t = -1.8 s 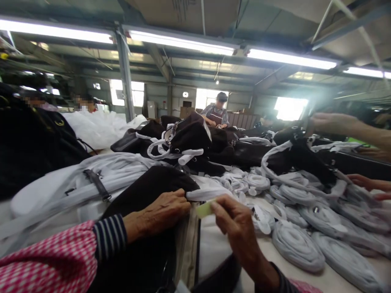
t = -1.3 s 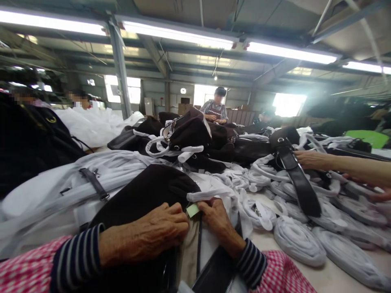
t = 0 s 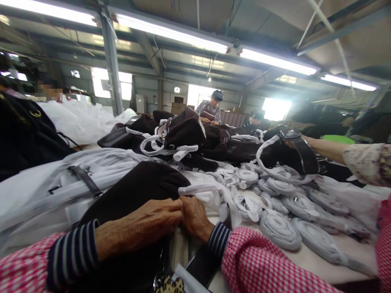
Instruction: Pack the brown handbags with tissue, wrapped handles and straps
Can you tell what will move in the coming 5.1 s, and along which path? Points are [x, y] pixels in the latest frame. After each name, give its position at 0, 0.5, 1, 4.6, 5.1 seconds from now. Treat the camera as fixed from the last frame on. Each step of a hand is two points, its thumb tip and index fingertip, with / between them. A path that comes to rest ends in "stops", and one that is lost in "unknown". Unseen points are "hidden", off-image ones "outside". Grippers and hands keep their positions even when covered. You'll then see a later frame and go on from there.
dark brown handbag with leopard charm: [139, 220] [138, 224] [138, 236] hidden hidden
left hand: [178, 225]/[181, 232] [175, 224]/[172, 226] [176, 214]/[173, 215] unknown
right hand: [179, 212]/[179, 210] [183, 221]/[176, 224] [187, 218]/[175, 217] [295, 268]/[294, 279] [286, 257]/[276, 238]

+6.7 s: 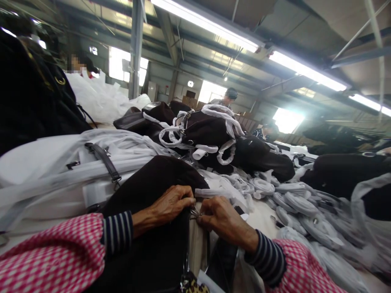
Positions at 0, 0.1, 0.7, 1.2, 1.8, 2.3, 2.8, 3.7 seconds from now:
dark brown handbag with leopard charm: [156, 236] [158, 235] [158, 234] [160, 237] [160, 220] [161, 216] [161, 218] [155, 202]
coiled white-wrapped strap with clip: [243, 259] [244, 262] [242, 266] [246, 264] [235, 246] stops
left hand: [194, 200]/[190, 206] [195, 201]/[190, 206] [194, 206]/[196, 206] [203, 194]/[199, 188] [204, 199]/[199, 193] [204, 198]/[200, 189] [204, 200]/[199, 193] [201, 198]/[199, 207]
right hand: [204, 220]/[204, 226] [203, 218]/[203, 224] [201, 216]/[203, 216] [204, 221]/[203, 221] [212, 190]/[210, 193] [209, 190]/[210, 196] [209, 192]/[210, 198] [203, 196]/[203, 201]

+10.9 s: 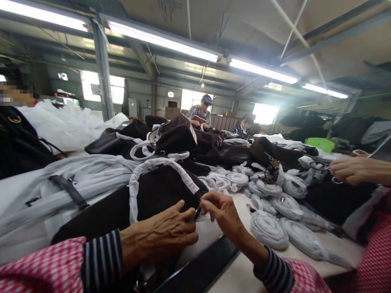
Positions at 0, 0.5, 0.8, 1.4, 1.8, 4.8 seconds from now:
dark brown handbag with leopard charm: [144, 220] [139, 231] [142, 234] [155, 222] [153, 226] hidden
left hand: [187, 245]/[191, 247] [174, 202]/[176, 208] [174, 197]/[177, 200] [193, 212]/[204, 208] [186, 217]/[184, 215] unknown
right hand: [202, 201]/[201, 206] [191, 225]/[178, 218] [186, 240]/[176, 233] [205, 244]/[199, 247] [203, 242]/[199, 251] [200, 209]/[197, 207]

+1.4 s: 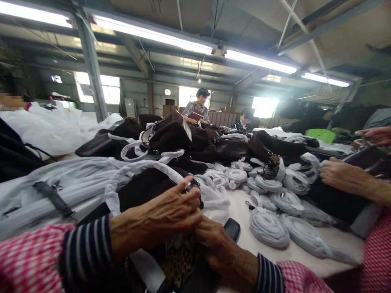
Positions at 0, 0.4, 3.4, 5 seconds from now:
left hand: [185, 215]/[197, 210] [180, 219]/[179, 217] unknown
right hand: [200, 248]/[192, 252] [198, 246]/[193, 256] [197, 209]/[193, 207] [218, 209]/[215, 210]

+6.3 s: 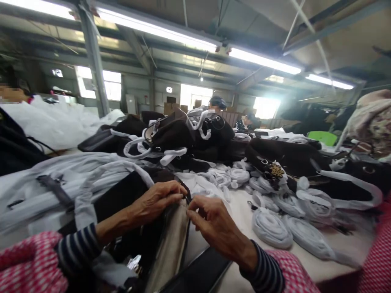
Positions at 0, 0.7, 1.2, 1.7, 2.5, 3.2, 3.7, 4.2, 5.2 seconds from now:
dark brown handbag with leopard charm: [128, 232] [131, 223] [135, 222] [133, 224] [132, 225] [131, 225] [130, 229] [127, 238] [127, 240]
coiled white-wrapped strap with clip: [272, 228] [272, 228] [268, 229] [269, 245] [269, 243] [270, 250] [265, 250] [243, 252] [210, 259]
left hand: [183, 196]/[185, 199] [181, 199]/[178, 208] [181, 201]/[177, 210] [180, 202]/[177, 210] [179, 202]/[176, 210] [179, 201]/[176, 210] [181, 200]/[177, 209] stops
right hand: [192, 212]/[192, 218] [214, 210]/[215, 215] [257, 207]/[255, 210] [252, 216]/[252, 220] [252, 216]/[250, 219] [249, 229]/[237, 220] [241, 217]/[237, 220] [219, 231]/[216, 235] [191, 213]/[191, 224]

